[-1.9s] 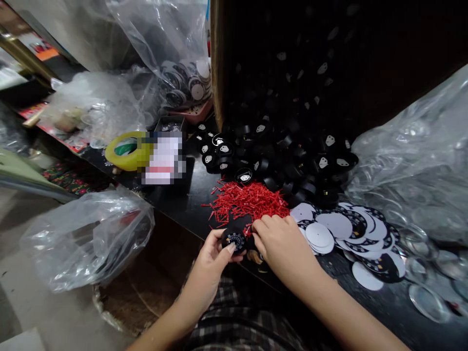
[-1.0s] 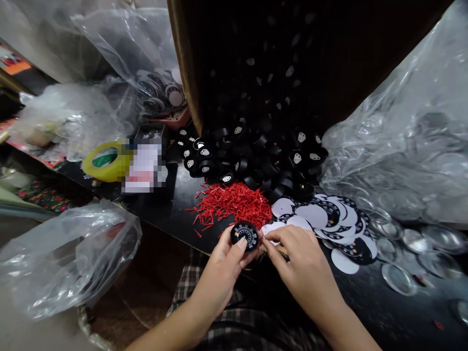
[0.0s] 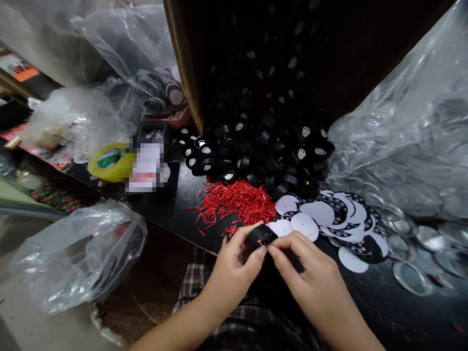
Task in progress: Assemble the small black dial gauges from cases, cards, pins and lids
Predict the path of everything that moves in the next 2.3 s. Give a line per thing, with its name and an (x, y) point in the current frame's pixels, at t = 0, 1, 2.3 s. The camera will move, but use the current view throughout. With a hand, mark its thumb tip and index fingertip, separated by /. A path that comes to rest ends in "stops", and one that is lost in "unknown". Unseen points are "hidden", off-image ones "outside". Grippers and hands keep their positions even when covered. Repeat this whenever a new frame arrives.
black dial gauge case: (261, 237) (267, 233) (289, 242)
left hand: (264, 247)/(265, 226) (268, 241)/(269, 223) (293, 247)/(286, 222)
right hand: (273, 248)/(272, 258) (277, 238)/(273, 246) (308, 231)/(296, 226)

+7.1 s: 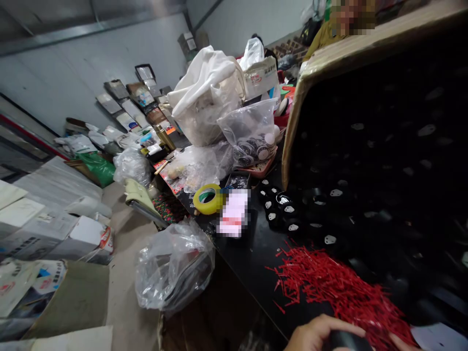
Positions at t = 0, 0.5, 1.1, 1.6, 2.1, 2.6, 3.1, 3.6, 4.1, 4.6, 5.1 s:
black dial gauge case: hidden (365, 329) (380, 347) outside outside outside (258, 310) (263, 302) (274, 310) (325, 323) (301, 320)
round printed dial card: hidden outside outside outside outside outside (259, 311) (264, 304) (275, 312) (327, 325) (303, 322)

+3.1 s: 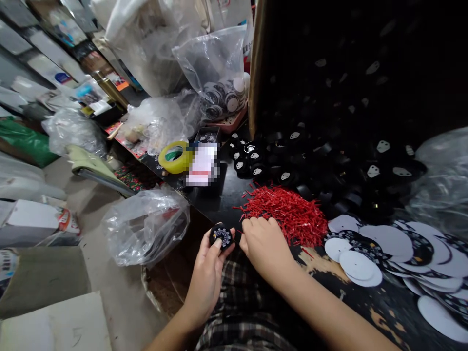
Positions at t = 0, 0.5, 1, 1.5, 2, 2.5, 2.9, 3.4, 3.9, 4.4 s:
black dial gauge case: (221, 237) (225, 230) (233, 234) (271, 232) (254, 235) (274, 241) (284, 239) (287, 241) (283, 235) (310, 242)
round printed dial card: (222, 238) (225, 231) (234, 235) (272, 233) (255, 236) (274, 242) (285, 240) (288, 242) (284, 236) hidden
red pointer pin: hidden hidden hidden hidden hidden (296, 243) (298, 241) (306, 247) (316, 253) (310, 249)
left hand: (220, 239)/(222, 228) (225, 232)/(228, 222) (233, 234)/(235, 224) (273, 232)/(273, 221) (254, 235)/(256, 224) (274, 241)/(276, 231) (285, 238)/(287, 231) (288, 240)/(293, 232) (288, 239)/(285, 219) (316, 253)/(314, 234)
right hand: (248, 232)/(248, 235) (282, 246)/(278, 250) (260, 227)/(258, 229) (304, 239)/(297, 235) (291, 240)/(292, 245) (300, 243)/(302, 251) (299, 244)/(300, 247) (313, 251)/(309, 248) (323, 259)/(323, 266) (325, 256)/(322, 266)

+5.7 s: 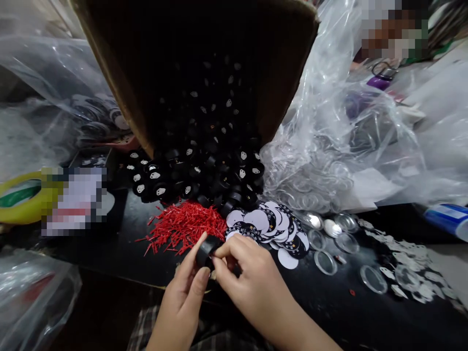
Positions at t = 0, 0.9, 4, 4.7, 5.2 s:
left hand: (206, 263)/(204, 242) (203, 249)/(212, 240) unknown
right hand: (218, 259)/(217, 270) (217, 271)/(203, 264) unknown

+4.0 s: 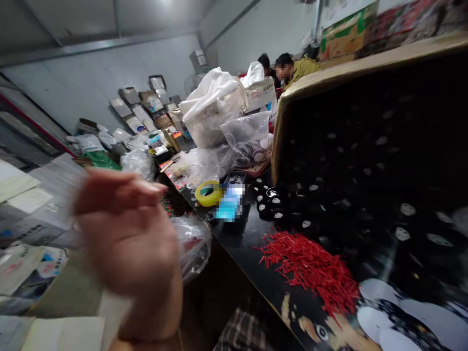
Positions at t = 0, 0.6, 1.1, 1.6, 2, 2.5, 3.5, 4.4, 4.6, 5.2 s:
black dial gauge case: hidden hidden hidden hidden (311, 221) (334, 315) (362, 325) outside (318, 311) (330, 309)
round printed dial card: hidden (407, 349) (407, 349) (407, 349) (407, 349) (435, 350) (366, 335) outside (316, 314) (328, 312)

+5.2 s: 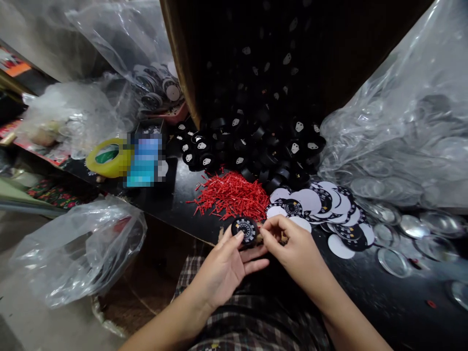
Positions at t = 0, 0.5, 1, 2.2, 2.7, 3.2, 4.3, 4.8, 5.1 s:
black dial gauge case: (244, 230) (239, 222) (261, 225) (266, 222) (269, 220) (277, 217) hidden hidden hidden
black dial gauge case: hidden hidden hidden hidden hidden hidden hidden (203, 163) (216, 189)
round printed dial card: (245, 231) (240, 223) (263, 229) hidden (270, 221) (277, 220) hidden hidden hidden
red pointer pin: (260, 228) (263, 232) (264, 232) hidden (268, 220) hidden hidden hidden hidden
clear round lid: hidden hidden hidden hidden (341, 172) (280, 211) hidden hidden hidden
left hand: (243, 231)/(245, 225) (243, 226)/(238, 207) (264, 233)/(265, 217) (269, 229)/(269, 214) (265, 220)/(267, 213) (267, 213)/(277, 215) (182, 250)/(181, 233) (210, 166)/(206, 158) (222, 189)/(215, 182)
right hand: (263, 229)/(264, 234) (270, 234)/(269, 241) (271, 235)/(269, 244) (276, 228)/(270, 233) (332, 183)/(332, 178) (292, 217)/(286, 208) (267, 219)/(256, 224) (277, 235)/(270, 234) (293, 229)/(294, 210)

